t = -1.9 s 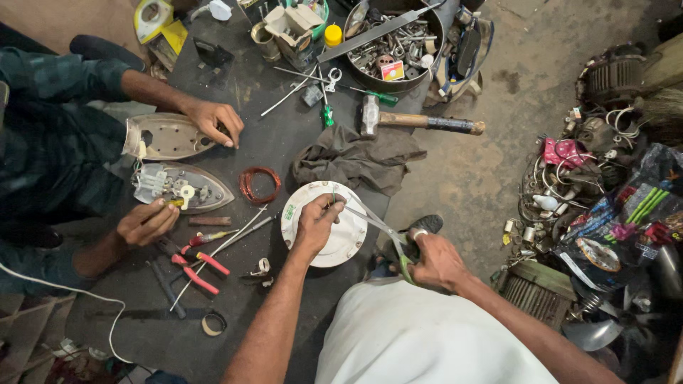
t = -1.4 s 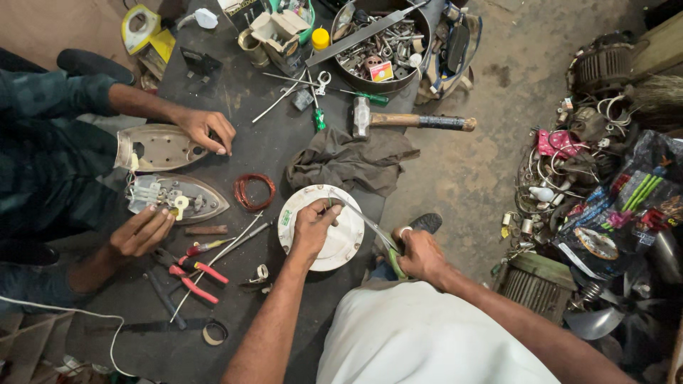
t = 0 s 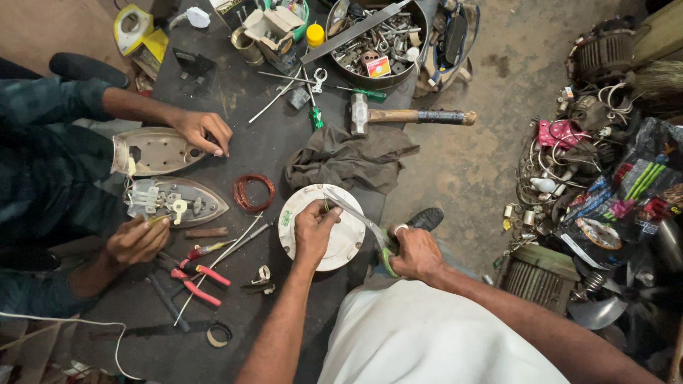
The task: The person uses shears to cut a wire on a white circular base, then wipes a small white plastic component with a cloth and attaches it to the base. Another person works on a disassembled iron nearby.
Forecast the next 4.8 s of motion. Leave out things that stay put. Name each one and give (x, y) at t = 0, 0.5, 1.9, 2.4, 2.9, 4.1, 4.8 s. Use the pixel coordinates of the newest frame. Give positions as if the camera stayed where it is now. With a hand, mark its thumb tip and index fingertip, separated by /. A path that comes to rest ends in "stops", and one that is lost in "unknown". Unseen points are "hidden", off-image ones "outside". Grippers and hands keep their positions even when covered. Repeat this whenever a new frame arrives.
left hand: (340, 210)/(339, 204) (341, 210)/(341, 206) (348, 219)/(338, 220) (349, 216)/(339, 217) (341, 215)/(338, 210) stops
right hand: (386, 252)/(393, 242) (385, 250)/(393, 237) (384, 257)/(387, 256) (381, 259)/(390, 254) (382, 254)/(391, 237) (382, 255)/(391, 227) (383, 247)/(391, 235)

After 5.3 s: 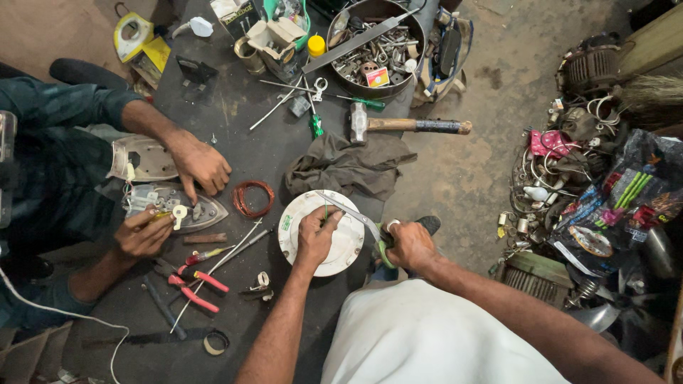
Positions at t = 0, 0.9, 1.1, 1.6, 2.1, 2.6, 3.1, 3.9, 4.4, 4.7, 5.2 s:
green-handled shears: (371, 226) (369, 232) (368, 232) (368, 232) (369, 231) (377, 235) (401, 207) (398, 200) (383, 223) (379, 220) (377, 217)
left hand: (339, 215)/(341, 214) (341, 219)/(340, 216) (339, 220)/(335, 214) (337, 220)/(335, 219) (339, 220)/(336, 220) (337, 221)/(337, 216) (330, 212)/(323, 210) (327, 207)/(331, 203) (339, 200)/(342, 199) (341, 202)/(344, 200) (333, 202)/(334, 197)
right hand: (383, 249)/(389, 236) (380, 255)/(387, 241) (382, 254)/(386, 238) (384, 253)/(384, 235) (386, 254)/(388, 240) (380, 245)/(390, 233) (401, 213)/(407, 209) (396, 223)/(404, 218) (393, 239)/(399, 229) (387, 236)/(392, 229) (391, 236)/(394, 223)

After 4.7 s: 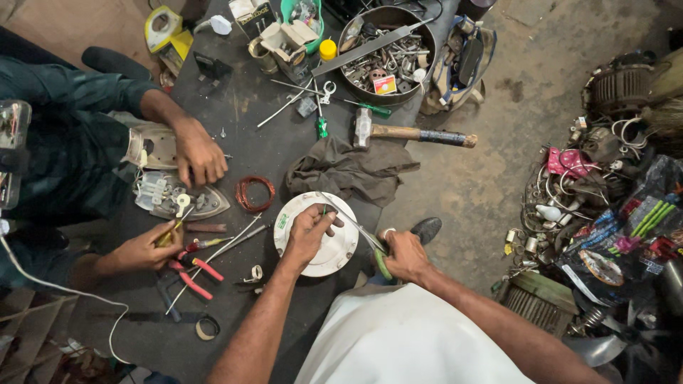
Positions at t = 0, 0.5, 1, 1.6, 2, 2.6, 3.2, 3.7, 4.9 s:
green-handled shears: (370, 238) (369, 235) (362, 235) (369, 243) (394, 227) (370, 243) (371, 238) (367, 241) (389, 234)
left hand: (332, 217)/(337, 215) (325, 217)/(327, 211) (328, 218)/(332, 220) (327, 218)/(332, 218) (320, 222)/(318, 211) (334, 221)/(334, 216) (334, 223)/(334, 221) (335, 224)/(334, 225) (338, 218)/(336, 212)
right hand: (377, 254)/(384, 248) (382, 255)/(386, 242) (378, 258)/(378, 239) (372, 251)/(383, 240) (390, 243)/(398, 243) (379, 260)/(383, 249) (382, 258)/(386, 243) (383, 261)/(383, 244) (377, 250)/(398, 249)

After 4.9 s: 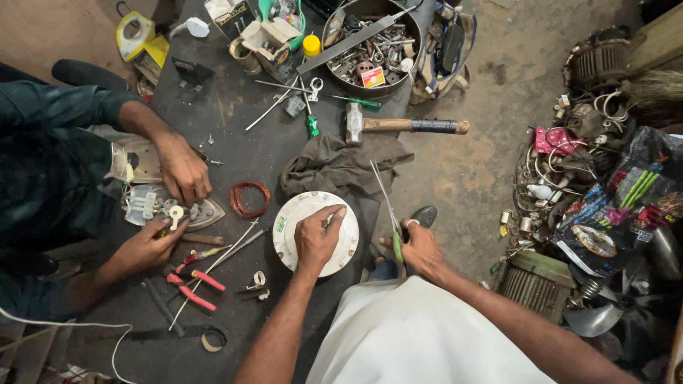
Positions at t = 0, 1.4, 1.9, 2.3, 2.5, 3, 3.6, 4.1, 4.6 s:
green-handled shears: (394, 224) (369, 230) (370, 230) (370, 233) (371, 233) (383, 230) (408, 176) (327, 107) (333, 123)
left hand: (341, 212)/(339, 206) (335, 217)/(333, 210) (335, 220)/(332, 215) (336, 222)/(333, 219) (336, 222)/(333, 219) (335, 223)/(334, 217) (376, 226)/(373, 214) (380, 232)/(376, 236) (350, 224)/(350, 221)
right hand: (383, 241)/(403, 239) (383, 252)/(387, 238) (383, 254)/(388, 237) (388, 253)/(386, 235) (386, 253)/(389, 239) (383, 245)/(398, 235) (412, 201)/(427, 195) (350, 121)/(350, 104) (369, 203)/(342, 191)

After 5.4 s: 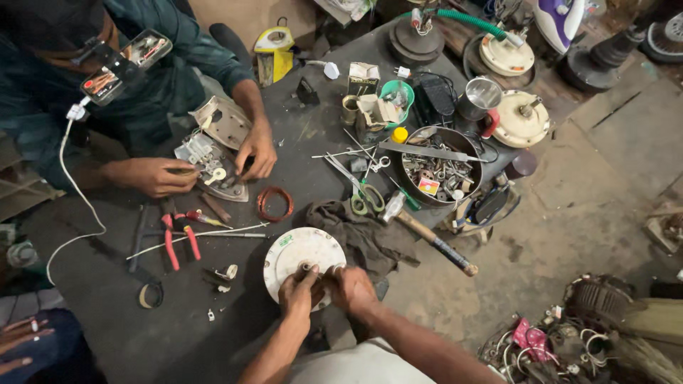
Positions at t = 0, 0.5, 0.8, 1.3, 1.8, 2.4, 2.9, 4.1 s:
dark olive cloth: (357, 237) (357, 237) (357, 237) (357, 237) (357, 237) (369, 249) (392, 241) (396, 235)
white plastic connector with ring: (226, 276) (226, 276) (226, 276) (207, 291) (246, 242) (354, 219) (390, 207) (388, 213)
left hand: (314, 270)/(312, 270) (304, 290)/(298, 289) (268, 296)/(263, 291) (220, 294)/(204, 284) (252, 255)/(256, 250) (336, 231)/(335, 231) (361, 218)/(362, 219) (368, 235)/(358, 232)
right hand: (325, 280)/(326, 276) (380, 241)/(380, 239) (390, 225)/(389, 219) (383, 282)/(385, 273) (384, 299)/(388, 293) (387, 273)/(393, 274) (403, 254)/(408, 245) (401, 224)/(394, 219)

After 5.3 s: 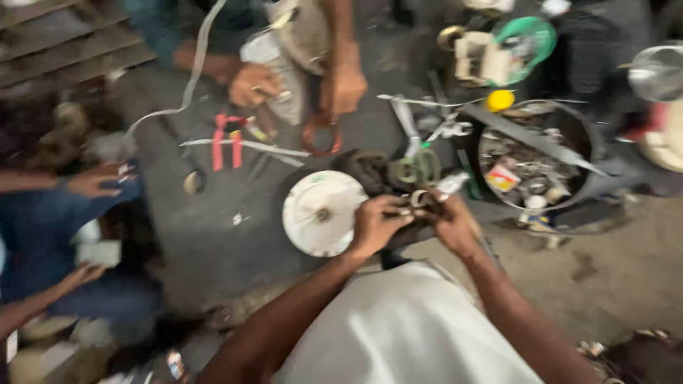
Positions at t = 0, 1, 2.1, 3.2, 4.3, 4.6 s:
dark olive cloth: (390, 187) (420, 217) (393, 181) (368, 216) stops
white plastic connector with ring: (412, 204) (401, 201) (426, 242) (386, 219) (341, 263) (315, 272)
tiny white plastic clip: (237, 220) (237, 220) (237, 220) (247, 228) (257, 256) (272, 279)
left hand: (414, 220)/(408, 203) (399, 216)/(394, 203) (417, 273)/(429, 251) (257, 226)/(251, 216) (283, 257)/(285, 244) (286, 281)/(286, 267)
right hand: (420, 215)/(423, 191) (433, 203)/(439, 192) (432, 255)/(431, 215) (390, 228)/(398, 223) (342, 275)/(352, 257) (332, 281)/(342, 262)

